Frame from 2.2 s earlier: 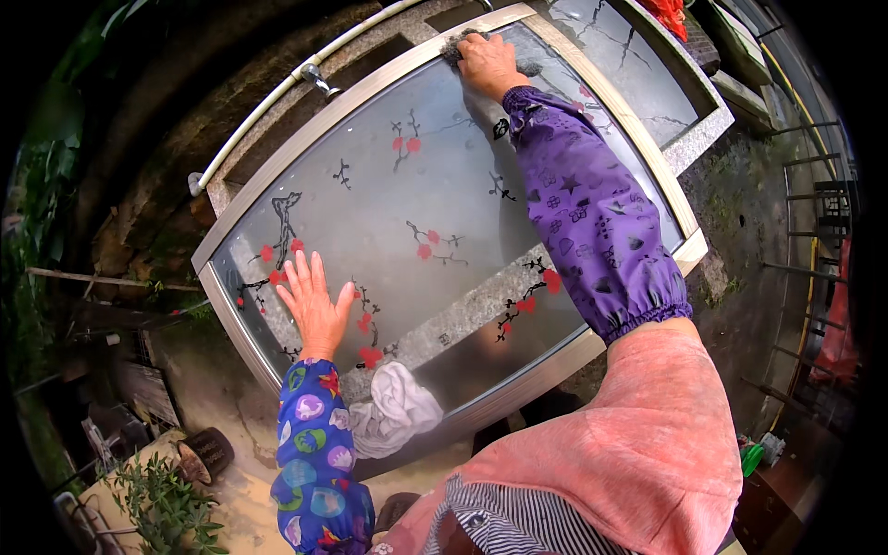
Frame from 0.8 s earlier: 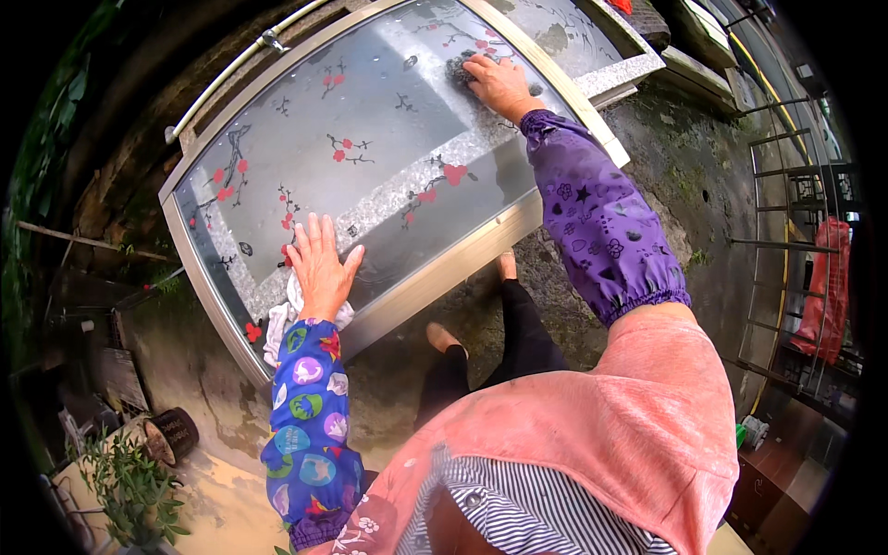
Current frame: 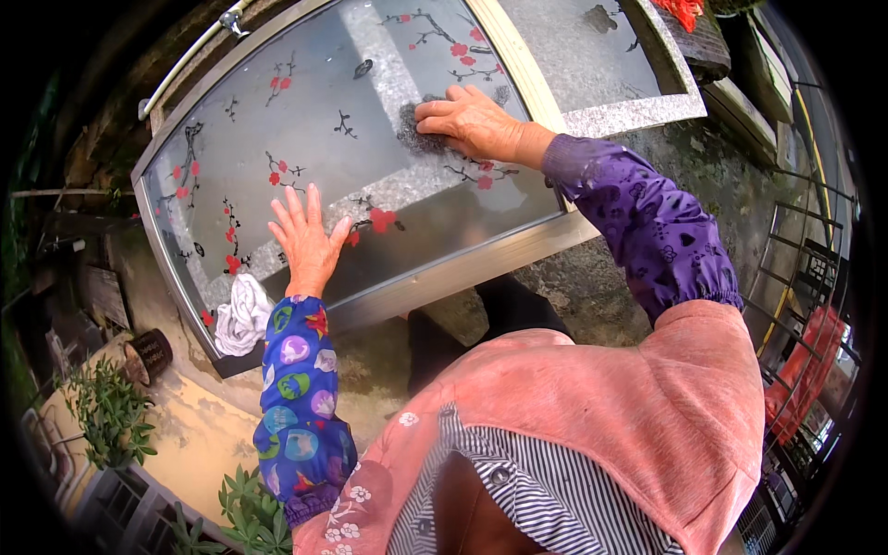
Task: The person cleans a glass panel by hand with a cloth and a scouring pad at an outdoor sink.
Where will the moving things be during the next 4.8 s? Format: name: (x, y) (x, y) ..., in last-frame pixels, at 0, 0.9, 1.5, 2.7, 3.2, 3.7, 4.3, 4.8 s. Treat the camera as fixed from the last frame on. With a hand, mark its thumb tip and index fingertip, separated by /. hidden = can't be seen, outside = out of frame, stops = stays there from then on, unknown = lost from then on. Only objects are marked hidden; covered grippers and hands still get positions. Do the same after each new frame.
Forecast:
steel wool scouring pad: (418, 128) (323, 141) (285, 81) (429, 14) outside outside outside (538, 3)
right hand: (446, 132)/(423, 126) (349, 150)/(326, 139) (302, 89)/(290, 79) (446, 23)/(437, 20) outside outside outside outside

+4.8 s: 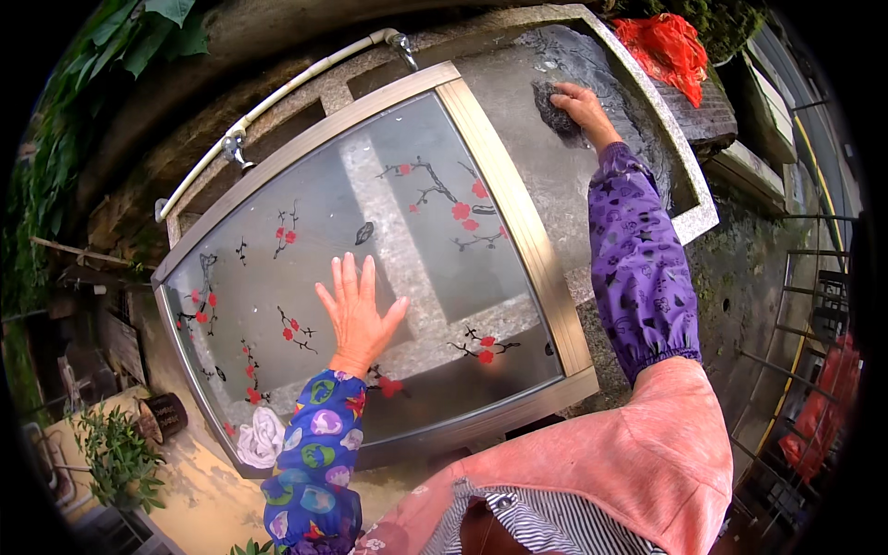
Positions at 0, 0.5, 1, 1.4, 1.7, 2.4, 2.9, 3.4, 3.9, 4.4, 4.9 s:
steel wool scouring pad: (555, 107) (443, 62) (456, 48) (465, 70) (472, 46) (446, 92) (471, 63) (487, 65) (471, 61) (547, 95) (443, 54)
left hand: (400, 302)/(368, 258) (397, 269)/(365, 228) unknown
right hand: (552, 98)/(549, 87) (446, 73)/(444, 52) (447, 56)/(462, 35) (449, 71)/(467, 50) (470, 48)/(477, 31) (461, 104)/(447, 88) (472, 65)/(471, 45) (479, 70)/(488, 53) (477, 63)/(471, 46) (544, 97)/(541, 78) (447, 60)/(444, 36)

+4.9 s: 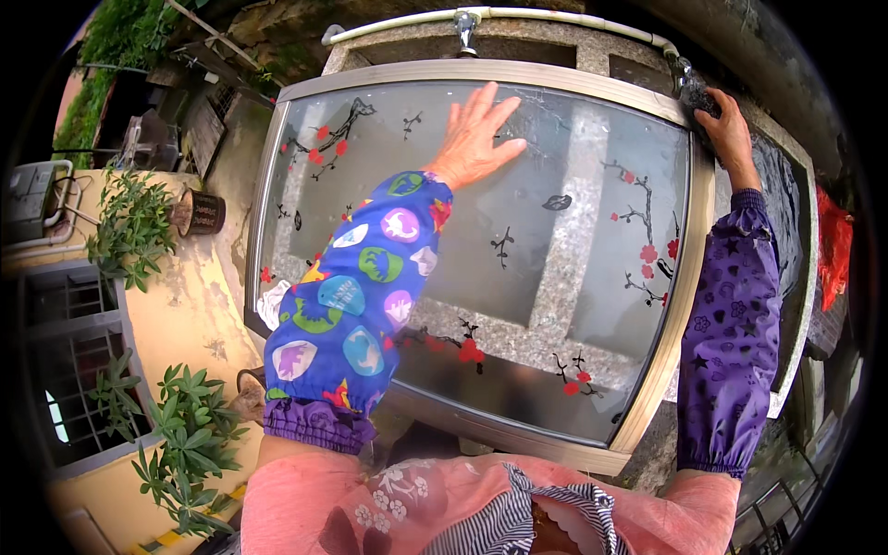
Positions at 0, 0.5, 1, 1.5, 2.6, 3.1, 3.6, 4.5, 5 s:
steel wool scouring pad: (698, 103) (712, 108) (714, 115) (722, 124) (680, 327) (638, 414) (533, 336) (273, 305) (274, 289)
left hand: (522, 146)/(515, 101) (272, 185)/(258, 195) (264, 189)/(250, 197) (263, 188)/(248, 194) (270, 176)/(254, 185) (278, 174)/(266, 177) (274, 216)/(259, 204) (283, 276)/(292, 264) (286, 275)/(306, 275)
right hand: (699, 110)/(707, 89) (713, 123)/(723, 102) (718, 125)/(718, 106) (724, 133)/(727, 120) (676, 358)/(678, 335) (626, 439)/(631, 420) (525, 355)/(532, 335) (288, 322)/(278, 309) (281, 306)/(275, 295)

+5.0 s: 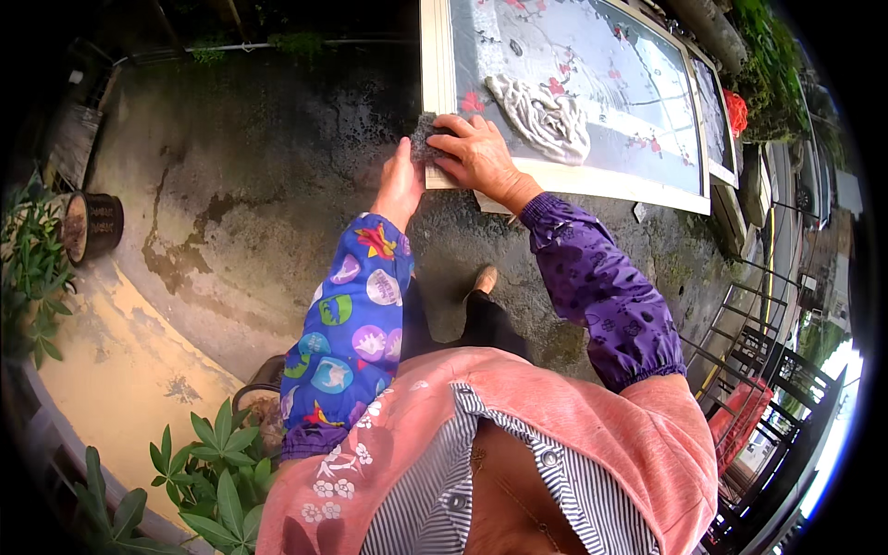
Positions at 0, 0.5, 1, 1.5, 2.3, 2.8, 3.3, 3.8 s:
steel wool scouring pad: (429, 136) (445, 110) (433, 34) (492, 61) (502, 126) (480, 28) outside hidden
left hand: (403, 136)/(426, 136) (440, 139)/(454, 139) (438, 148)/(455, 144) (473, 152)/(493, 149) (473, 155)/(507, 158) (529, 177)/(524, 162) (528, 196)/(517, 179) (512, 176)/(505, 161)
right hand: (442, 160)/(433, 143) (463, 131)/(451, 111) (438, 42)/(426, 33) (505, 54)/(497, 58) (511, 119)/(512, 120) (487, 35)/(492, 34) outside outside

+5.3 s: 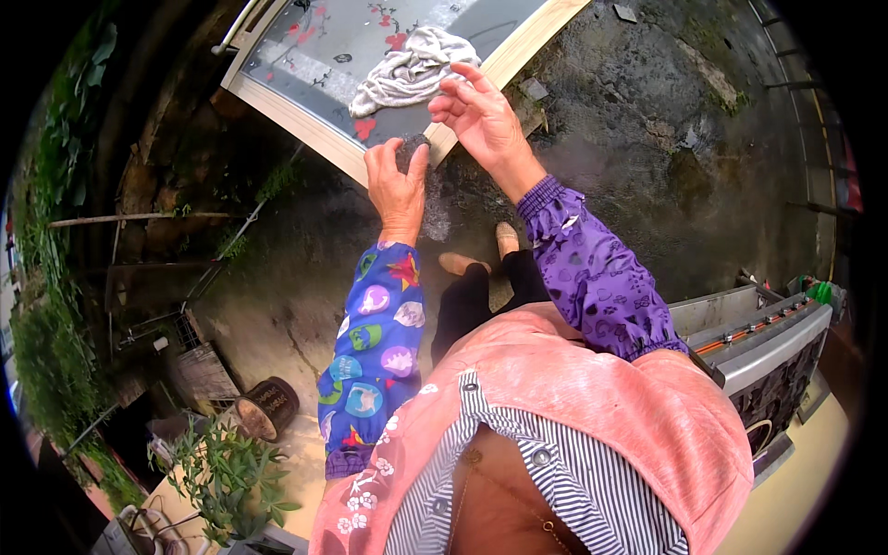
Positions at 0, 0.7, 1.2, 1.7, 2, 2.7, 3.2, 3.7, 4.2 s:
steel wool scouring pad: (412, 153) (342, 251) (456, 129) (428, 191) (518, 121) (509, 126) (504, 129) (431, 188) (525, 78)
left hand: (427, 148)/(402, 142) (341, 229)/(312, 215) (388, 106)/(398, 90) (388, 163)/(398, 162) (417, 155)/(417, 157) (415, 168)/(415, 170) (408, 177)/(408, 180) (394, 165)/(398, 169) (381, 174)/(385, 178)
right hand: (463, 84)/(451, 66) (491, 79)/(478, 60) (456, 141)/(477, 97) (417, 192)/(452, 173) (506, 119)/(530, 108) (502, 124)/(530, 109) (492, 128)/(520, 110) (414, 195)/(450, 171) (505, 80)/(539, 75)

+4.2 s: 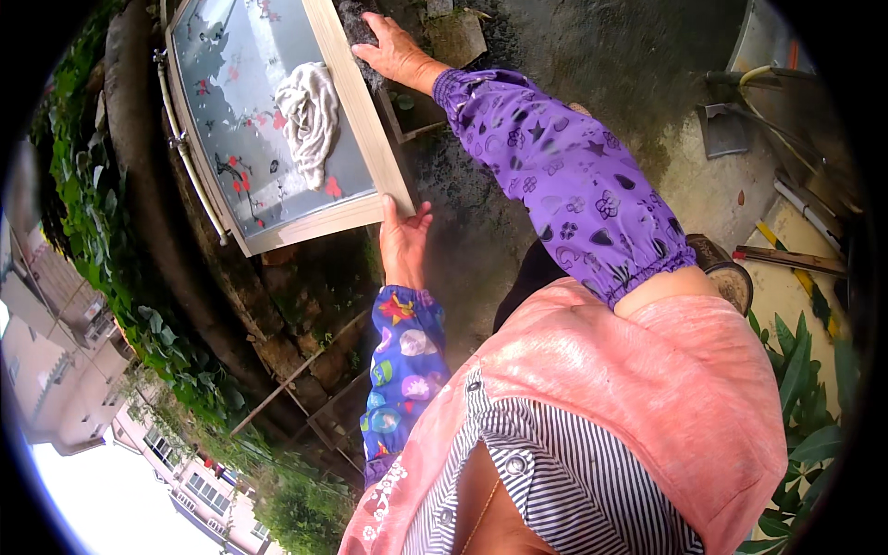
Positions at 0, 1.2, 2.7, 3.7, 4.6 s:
steel wool scouring pad: (359, 28) outside outside outside outside
left hand: (384, 196)/(398, 192) (322, 68)/(299, 67) (330, 67)/(300, 69) outside outside
right hand: (351, 48)/(364, 14) outside outside outside outside

